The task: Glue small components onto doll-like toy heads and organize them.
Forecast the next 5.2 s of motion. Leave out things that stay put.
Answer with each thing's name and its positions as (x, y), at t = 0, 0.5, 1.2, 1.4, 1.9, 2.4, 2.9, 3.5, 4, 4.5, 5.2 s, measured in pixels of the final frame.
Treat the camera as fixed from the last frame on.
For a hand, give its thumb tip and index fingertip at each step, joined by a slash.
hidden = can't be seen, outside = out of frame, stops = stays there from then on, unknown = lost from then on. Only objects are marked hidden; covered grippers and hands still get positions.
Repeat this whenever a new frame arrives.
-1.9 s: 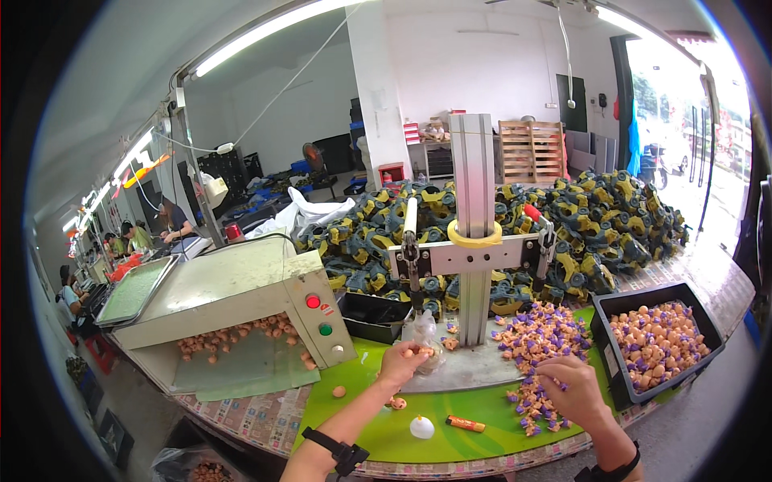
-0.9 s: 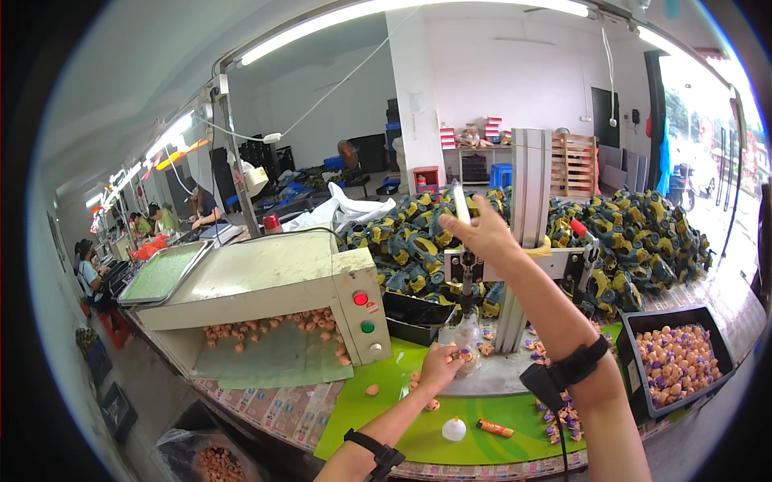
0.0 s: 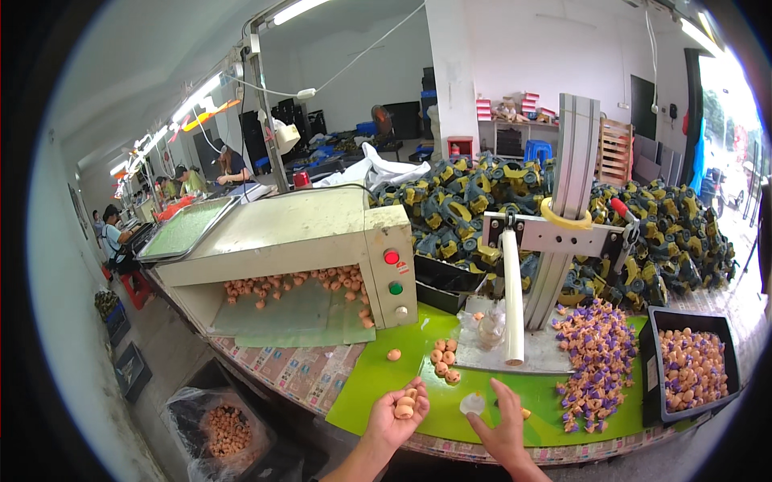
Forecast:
white glue bottle: (472, 405) (485, 416) (502, 434) (499, 434) (505, 440) (474, 408) stops
peach doll head: (410, 394) (433, 415) (456, 422) (457, 421) (456, 422) (448, 422) (451, 425) (474, 436) (474, 442) (451, 421) (407, 399)
small purple doll body: hidden hidden hidden hidden hidden hidden hidden (488, 437) (485, 442) (460, 415) (402, 388)
peach doll head: (405, 401) (419, 430) hidden hidden hidden hidden hidden hidden hidden hidden hidden
peach doll head: (403, 412) (414, 442) (434, 451) (436, 451) hidden hidden hidden hidden hidden hidden hidden
left hand: (405, 392)/(416, 381) (426, 414)/(436, 405) (447, 426)/(459, 417) (447, 426)/(459, 418) (447, 427)/(456, 418) (443, 432)/(448, 415) (447, 430)/(450, 419) (465, 439)/(477, 429) (469, 443)/(479, 440) (447, 427)/(455, 425) (399, 401)/(405, 400)
right hand: (470, 419)/(495, 383) (475, 427)/(487, 403) (486, 442)/(506, 429) (486, 442)/(504, 428) (490, 447)/(509, 434) (466, 418)/(479, 402) (560, 387)/(563, 380) (493, 441)/(490, 428) (490, 445)/(489, 436) (492, 373)/(489, 360) (496, 355)/(493, 345)

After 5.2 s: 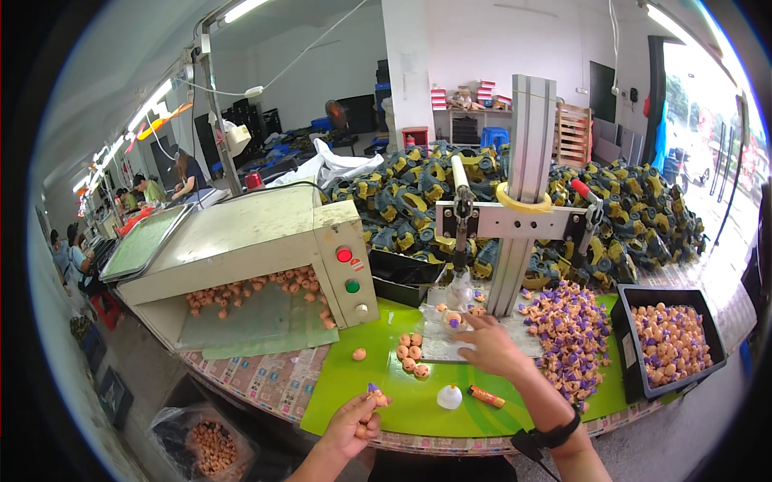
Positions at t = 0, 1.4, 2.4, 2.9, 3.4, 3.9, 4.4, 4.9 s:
white glue bottle: (449, 396) (449, 396) (449, 396) (456, 400) (497, 422) (487, 429) (486, 427) (495, 425)
peach doll head: (379, 399) (453, 319) hidden hidden hidden hidden hidden hidden
small purple doll body: (373, 388) (452, 314) hidden hidden hidden hidden hidden hidden
peach doll head: hidden hidden (403, 364) (410, 411) (432, 423) stops
peach doll head: hidden hidden (398, 386) (395, 436) hidden hidden hidden hidden
left hand: (371, 401)/(377, 400) (455, 322)/(449, 314) (407, 365)/(414, 357) (406, 412)/(416, 401) (432, 427)/(438, 415) (438, 430)/(441, 416) (439, 430)/(441, 417) (436, 431)/(435, 415)
right hand: (465, 346)/(461, 337) (494, 308)/(488, 294) (465, 369)/(490, 317) (444, 410)/(451, 386) (481, 433)/(497, 418) (472, 438)/(487, 426) (471, 436)/(488, 425) (481, 435)/(498, 423)

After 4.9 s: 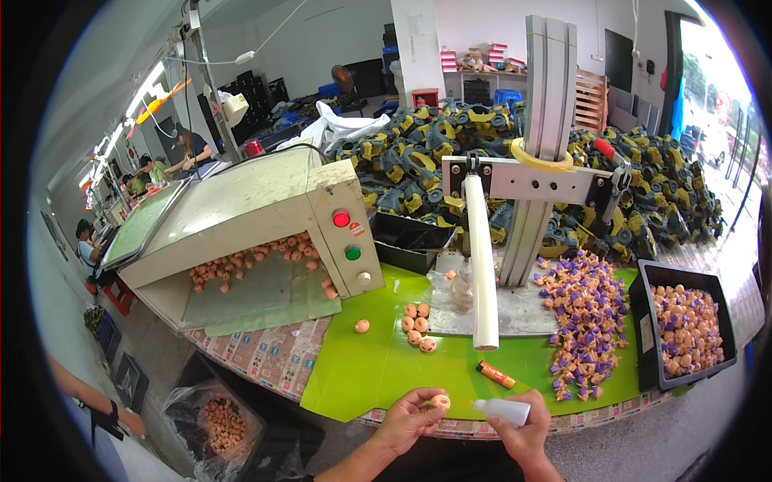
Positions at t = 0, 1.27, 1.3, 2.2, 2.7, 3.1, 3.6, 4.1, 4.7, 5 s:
white glue bottle: (504, 411) (460, 380) stops
white press lever: (481, 263) (481, 263) (481, 263) (481, 263) (481, 263) (473, 260) (475, 124) stops
peach doll head: hidden hidden hidden hidden hidden hidden (459, 289) (470, 293) (677, 335) hidden
peach doll head: (440, 402) (433, 413) (435, 414) (460, 416) (456, 416) (427, 409) (396, 413) (395, 403) (371, 348) (452, 295)
small purple doll body: hidden hidden hidden (470, 414) (467, 415) (432, 401) (394, 404) (388, 394) (363, 333) (448, 285)
left hand: (441, 412)/(441, 394) (436, 425)/(437, 403) (437, 424)/(438, 403) (462, 425)/(466, 407) (454, 424)/(457, 408) (429, 415)/(432, 402) (393, 415)/(396, 409) (388, 406)/(393, 397) (369, 354)/(372, 344) (456, 298)/(453, 299)
right hand: (488, 419)/(507, 407) (547, 348)/(545, 342) (545, 349)/(543, 343) (469, 414)/(477, 408) (468, 410)/(468, 404) (467, 335)/(456, 313) (497, 174)/(503, 144) (476, 302)/(470, 295) (675, 334)/(677, 327) (616, 341)/(617, 333)

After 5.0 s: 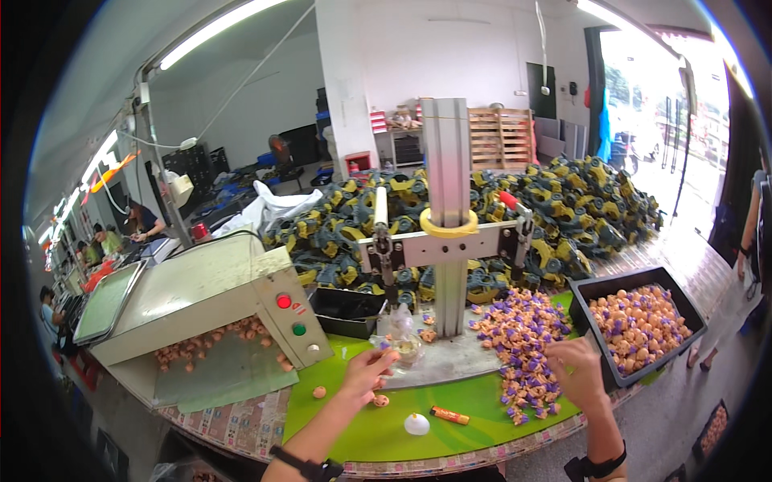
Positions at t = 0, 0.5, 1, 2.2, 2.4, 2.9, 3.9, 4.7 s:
white glue bottle: (416, 424) (416, 424) (416, 424) (429, 429) (444, 447) (440, 450) (446, 446) (404, 427)
white press lever: (381, 208) (381, 208) (370, 172) (386, 329) stops
small purple doll body: (385, 346) (396, 343) (400, 343) hidden hidden hidden hidden hidden
left hand: (394, 355)/(393, 357) (403, 352)/(393, 345) (408, 349)/(400, 344) (370, 457)/(378, 444) (381, 458)/(385, 444) (388, 456)/(390, 442) (388, 456)/(386, 444) (384, 467)/(375, 451)
right hand: (553, 360)/(551, 353) (461, 375)/(456, 367) (358, 210)/(389, 178) (422, 442)/(427, 419) (438, 455)/(451, 432) (432, 461)/(447, 444) (438, 455)/(452, 442) (485, 360)/(475, 347)

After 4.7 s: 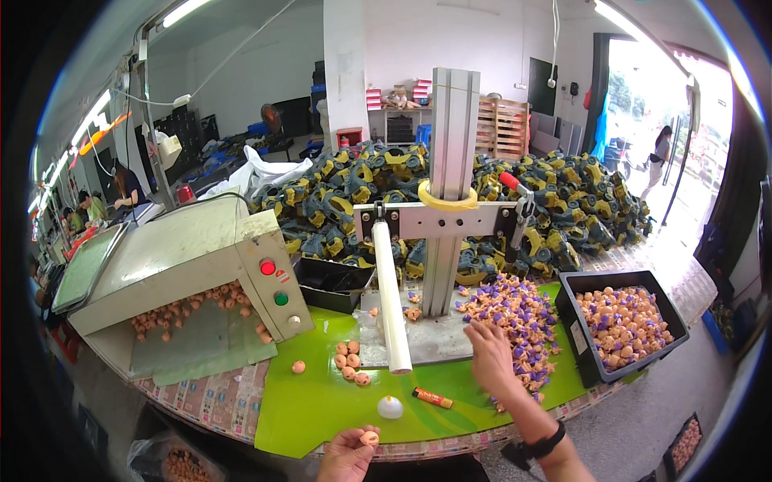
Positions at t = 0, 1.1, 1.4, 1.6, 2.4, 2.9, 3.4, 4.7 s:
white press lever: (390, 296) (390, 296) (390, 296) (390, 296) (398, 105) (401, 294) stops
peach doll head: (369, 439) (403, 445) (406, 447) (409, 450) hidden hidden hidden (391, 323)
small purple doll body: hidden (414, 445) (416, 448) (417, 450) hidden hidden hidden (384, 322)
left hand: (369, 450)/(361, 432) (400, 453)/(401, 439) (404, 455)/(404, 443) (407, 458)/(405, 446) (356, 446)/(353, 434) (327, 442)/(325, 432) (295, 439)/(296, 428) (396, 328)/(389, 318)
right hand: (478, 345)/(470, 331) (419, 450)/(417, 437) (423, 450)/(422, 442) (420, 454)/(419, 445) (350, 226)/(349, 188) (388, 339)/(385, 324) (500, 348)/(496, 335) (426, 334)/(418, 316)

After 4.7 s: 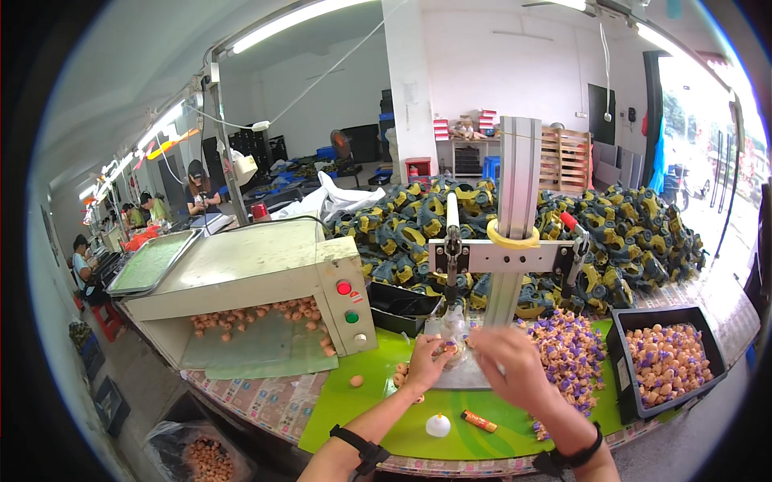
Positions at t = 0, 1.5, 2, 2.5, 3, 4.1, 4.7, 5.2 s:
white glue bottle: (438, 425) (438, 425) (438, 425) (438, 425) (442, 425) (470, 450) (471, 450) (476, 443)
handful of peach doll heads: (402, 375) (405, 382) (373, 385) (346, 390) (370, 425) (414, 453) stops
left hand: (453, 353)/(447, 344) (417, 399)/(408, 371) (388, 390)/(381, 381) (340, 377)/(356, 372) (366, 410)/(376, 403) (415, 443)/(429, 435) (414, 443)/(427, 436) (413, 447)/(422, 435)
right hand: (481, 358)/(476, 340) (487, 443)/(495, 414) (477, 451)/(476, 434) (468, 455)/(468, 440) (439, 436)/(452, 412) (456, 459)/(474, 444) (455, 458)/(475, 445) (463, 449)/(478, 439)

